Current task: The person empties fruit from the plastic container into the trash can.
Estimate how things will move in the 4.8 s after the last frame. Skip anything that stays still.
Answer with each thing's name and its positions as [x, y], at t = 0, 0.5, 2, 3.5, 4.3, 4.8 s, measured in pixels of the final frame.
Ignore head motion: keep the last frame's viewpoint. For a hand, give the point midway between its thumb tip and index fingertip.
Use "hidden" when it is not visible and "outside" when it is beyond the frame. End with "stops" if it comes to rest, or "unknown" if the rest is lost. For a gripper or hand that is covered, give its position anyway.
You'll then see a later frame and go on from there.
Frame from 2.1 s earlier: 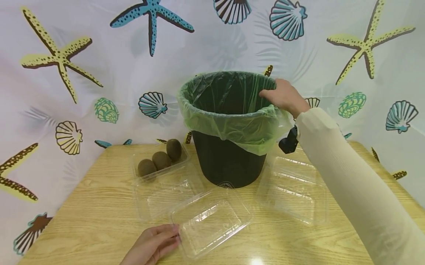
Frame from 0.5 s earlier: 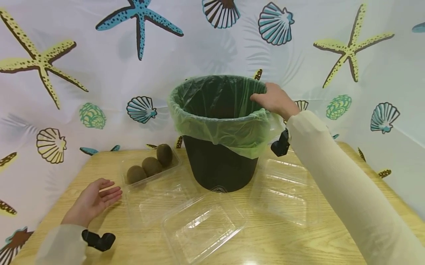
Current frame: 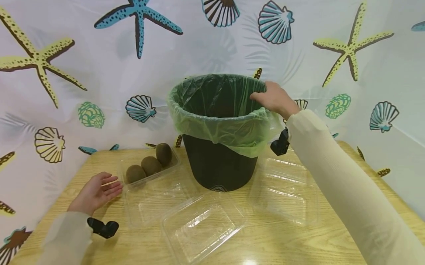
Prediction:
clear plastic fruit container: [150, 167] [150, 167] [145, 188] [147, 185] [127, 163] [123, 144]
brown kiwi: [135, 174] [135, 174] [130, 200] [134, 193] [117, 171] [111, 152]
brown kiwi: [151, 166] [151, 166] [145, 186] [148, 182] [134, 160] [130, 142]
brown kiwi: [164, 154] [164, 154] [155, 169] [157, 167] [146, 143] [143, 127]
left hand: [115, 170] [119, 169] [113, 195] [121, 187] [105, 168] [100, 150]

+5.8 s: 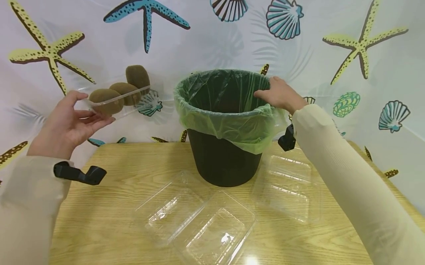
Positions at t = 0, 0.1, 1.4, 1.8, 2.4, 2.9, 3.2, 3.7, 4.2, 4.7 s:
clear plastic fruit container: [118, 98] [121, 94] [203, 81] [207, 86] [205, 84] [201, 84] [194, 81] [146, 85] [122, 101] [129, 136]
brown kiwi: [106, 101] [109, 98] [190, 81] [203, 93] hidden hidden hidden hidden hidden hidden
brown kiwi: [126, 93] [129, 90] [203, 81] [217, 95] hidden hidden hidden hidden hidden hidden
brown kiwi: [137, 78] [141, 75] [216, 75] [224, 107] hidden hidden hidden hidden hidden hidden
left hand: [96, 105] [99, 102] [174, 81] [190, 85] [190, 84] [161, 80] [152, 82] [118, 89] [96, 106] [107, 138]

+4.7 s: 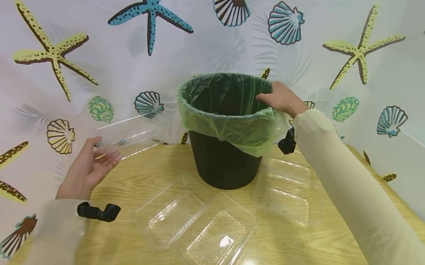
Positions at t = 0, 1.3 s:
clear plastic fruit container: [130, 138] [150, 176]
left hand: [108, 139] [128, 178]

